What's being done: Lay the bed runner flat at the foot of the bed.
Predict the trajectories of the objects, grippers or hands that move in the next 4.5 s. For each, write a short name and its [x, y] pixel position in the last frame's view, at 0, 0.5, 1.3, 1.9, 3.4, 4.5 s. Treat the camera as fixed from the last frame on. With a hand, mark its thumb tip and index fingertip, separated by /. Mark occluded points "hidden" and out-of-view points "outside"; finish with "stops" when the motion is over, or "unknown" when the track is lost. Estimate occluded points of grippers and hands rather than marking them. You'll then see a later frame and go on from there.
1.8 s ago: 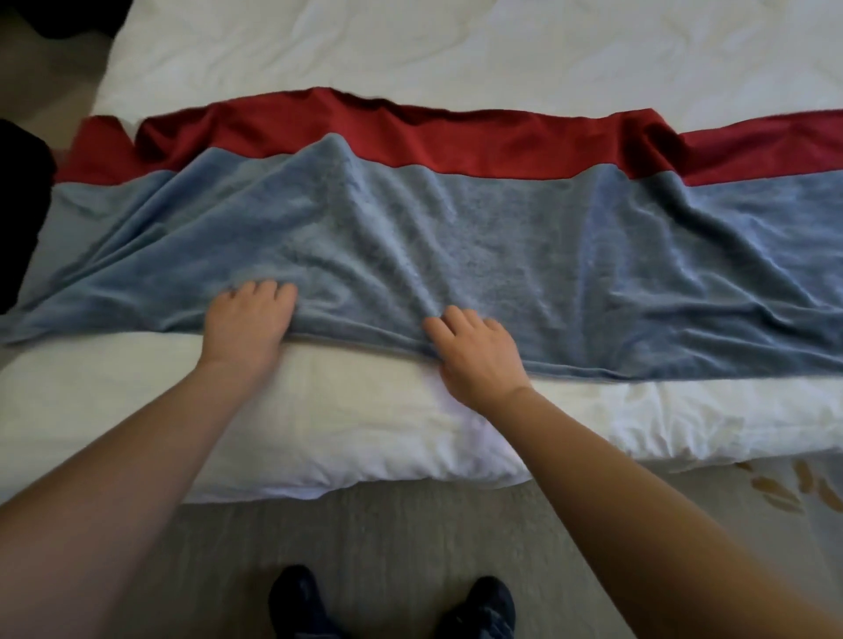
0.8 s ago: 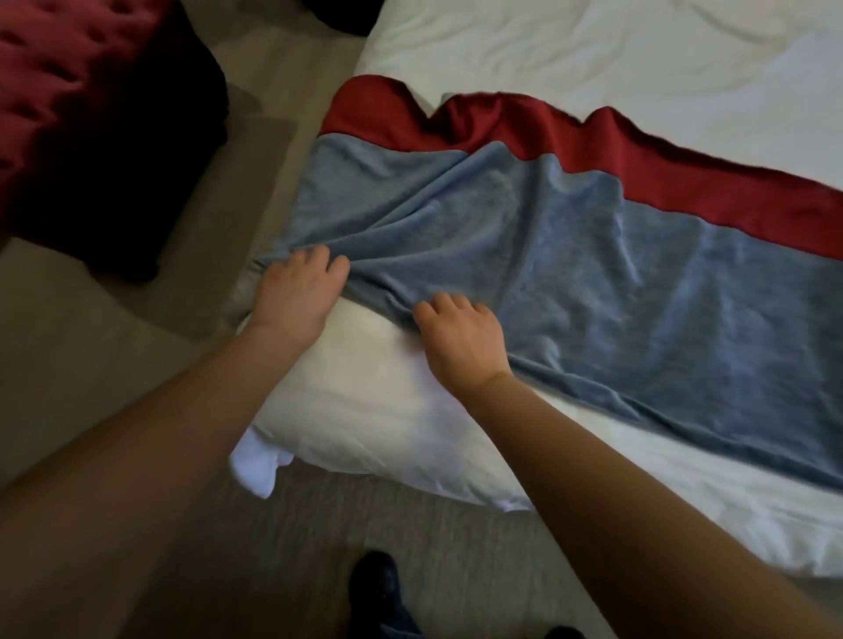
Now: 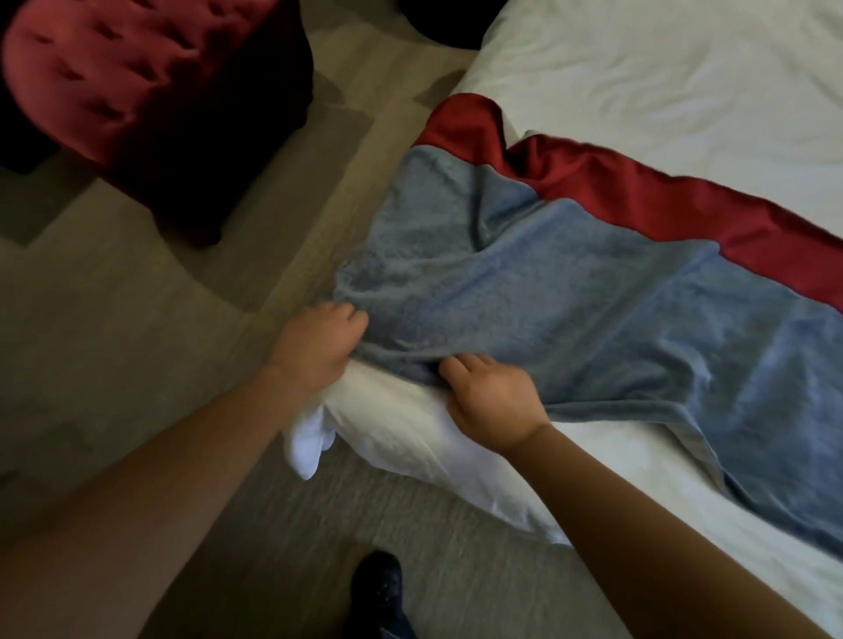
blue-gray bed runner with red stripe: [672, 316] [660, 304] [635, 280] [578, 256] [683, 309] [736, 338]
left hand: [323, 358]/[344, 343] [341, 296]/[352, 278] [468, 130]/[486, 113] [447, 98]/[449, 105] [593, 129]/[587, 132] [707, 168]/[713, 174]
right hand: [454, 393]/[450, 385] [449, 289]/[460, 283] [550, 142]/[544, 152] [543, 118]/[545, 133] [708, 170]/[703, 180] [816, 224]/[811, 225]

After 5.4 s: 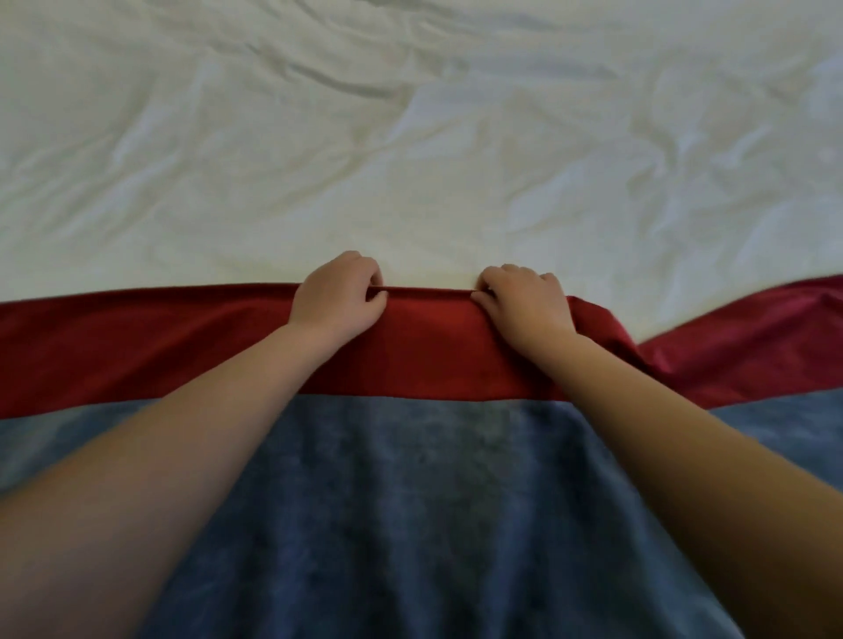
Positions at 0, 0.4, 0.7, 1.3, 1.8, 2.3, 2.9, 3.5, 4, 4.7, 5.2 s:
blue-gray bed runner with red stripe: [448, 461] [454, 451] [458, 449] [476, 447] [497, 454] [510, 451] [569, 443] [637, 429] [684, 439] [722, 432] [758, 416]
left hand: [381, 287]/[377, 288] [418, 259]/[418, 262] [450, 269]/[449, 269] [522, 274]/[523, 273] [568, 277]/[574, 282] [596, 268]/[591, 265] [699, 263]/[689, 269] outside outside outside outside
right hand: [474, 285]/[482, 288] [523, 258]/[522, 261] [547, 276]/[551, 281] [601, 285]/[612, 308] [718, 355]/[730, 353] [784, 259]/[787, 281] outside outside outside outside outside

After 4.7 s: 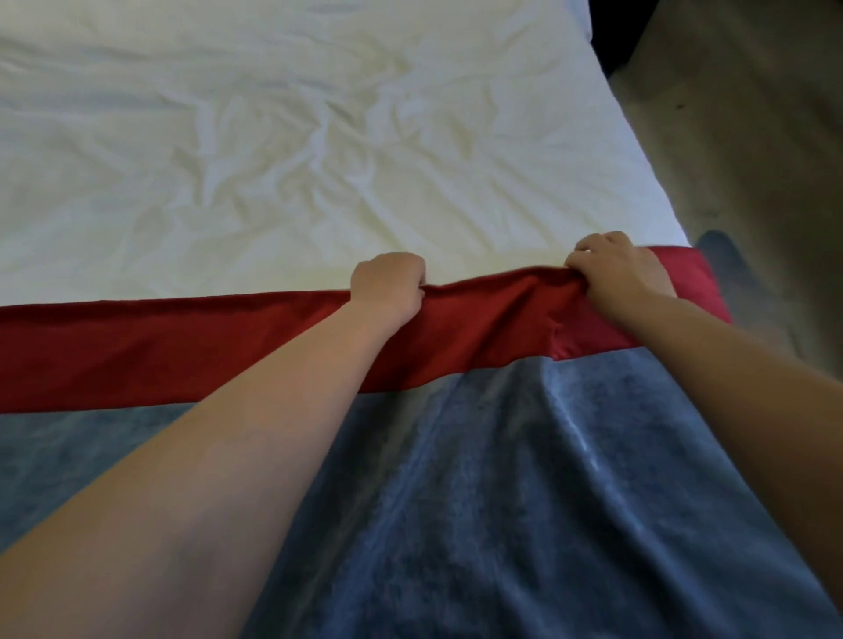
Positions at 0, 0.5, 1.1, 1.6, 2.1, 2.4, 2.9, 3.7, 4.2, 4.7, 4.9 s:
blue-gray bed runner with red stripe: [382, 448] [427, 429] [437, 423] [441, 409] [288, 417] [288, 417] [288, 417] [266, 431] [210, 412] [184, 421] [202, 404]
left hand: [421, 281]/[419, 279] [537, 266]/[534, 264] [536, 243]/[533, 245] [542, 229]/[537, 231] [625, 248]/[593, 233] [653, 354]/[614, 331] outside outside outside outside outside
right hand: [595, 273]/[570, 262] [604, 249]/[596, 250] [674, 238]/[668, 248] [701, 222]/[689, 231] [715, 237]/[706, 213] [737, 359]/[725, 316] outside outside outside outside outside

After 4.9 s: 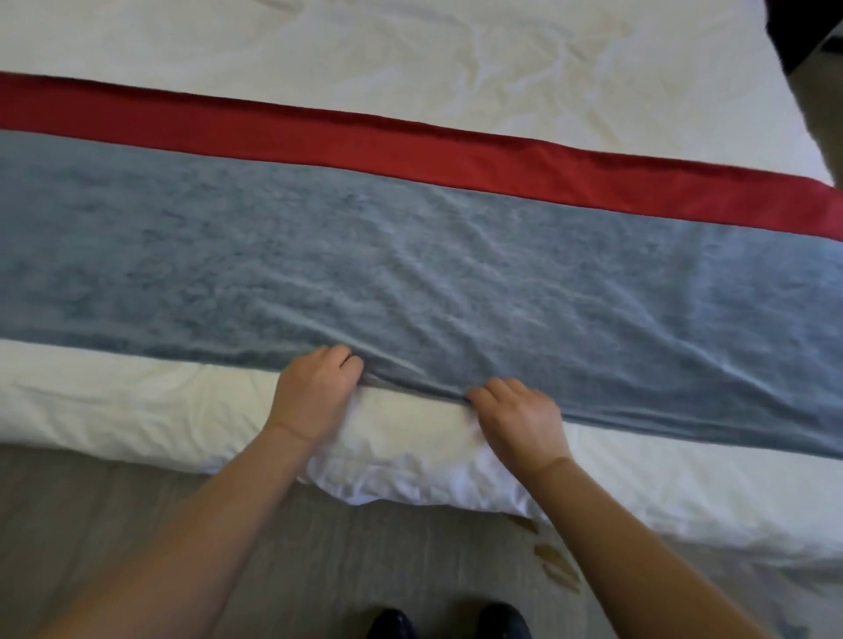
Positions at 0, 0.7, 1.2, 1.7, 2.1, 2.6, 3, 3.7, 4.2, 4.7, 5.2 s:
blue-gray bed runner with red stripe: [389, 257] [357, 250] [280, 244] [216, 238] [200, 228] [153, 232] [58, 216] outside outside outside outside
left hand: [343, 380]/[346, 379] [229, 372]/[230, 372] [152, 365]/[153, 368] [23, 368]/[15, 369] outside outside outside outside outside outside outside
right hand: [501, 420]/[488, 408] [360, 390]/[343, 384] [284, 382]/[271, 375] [156, 373]/[146, 369] [101, 359]/[90, 351] [32, 337]/[44, 339] outside outside outside outside outside/[18, 94]

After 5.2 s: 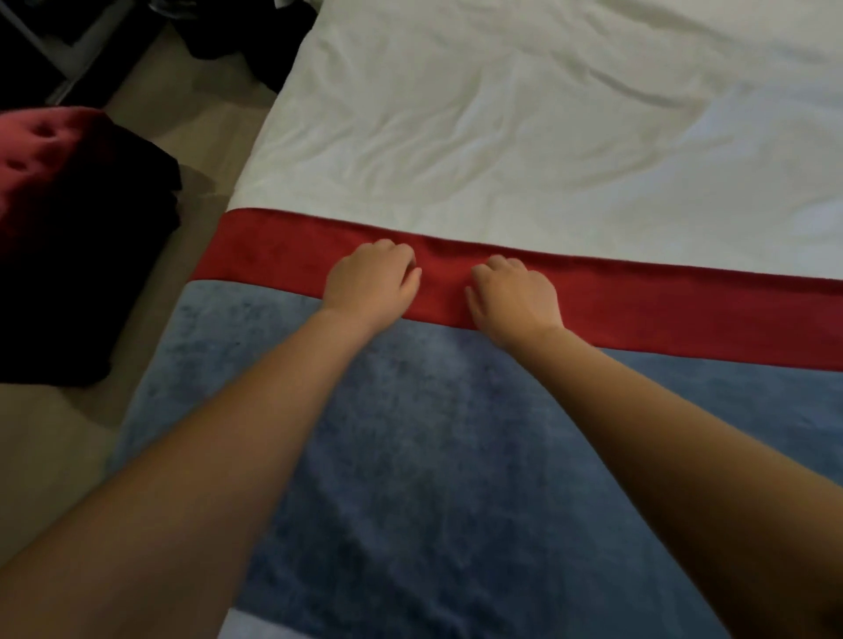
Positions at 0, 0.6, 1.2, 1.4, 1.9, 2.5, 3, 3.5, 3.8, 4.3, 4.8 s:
blue-gray bed runner with red stripe: [553, 435] [499, 395] [492, 373] [494, 369] [565, 383] [655, 396] [689, 406] [692, 398] [735, 401] outside outside
left hand: [415, 267]/[407, 263] [393, 242]/[391, 229] [410, 227]/[404, 225] [413, 216]/[408, 218] [514, 236]/[509, 233] [583, 241]/[575, 241] [661, 257]/[652, 252] [681, 252]/[676, 250] [750, 257]/[739, 256] outside outside
right hand: [467, 280]/[480, 277] [455, 248]/[459, 240] [472, 228]/[478, 228] [476, 218]/[482, 222] [577, 245]/[579, 245] [658, 258]/[657, 257] [730, 268]/[730, 269] [786, 269]/[786, 268] outside outside outside

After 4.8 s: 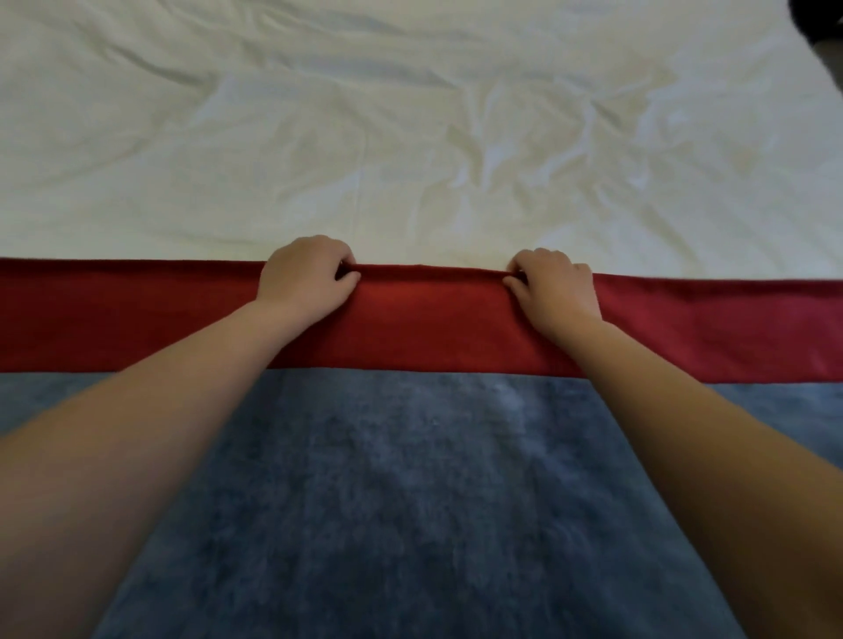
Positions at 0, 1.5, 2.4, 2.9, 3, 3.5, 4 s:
blue-gray bed runner with red stripe: [395, 441] [603, 431] [704, 423] [637, 429] [637, 429] [405, 442] [332, 431]
left hand: [356, 266]/[352, 263] [618, 272]/[609, 271] [745, 269]/[733, 273] [707, 263]/[683, 260] [655, 255]/[634, 252] [333, 258]/[343, 251] [284, 249]/[290, 256]
right hand: [509, 270]/[514, 270] [683, 265]/[678, 273] outside outside/[832, 256] [781, 274]/[769, 257] [498, 273]/[494, 261] [463, 261]/[460, 261]

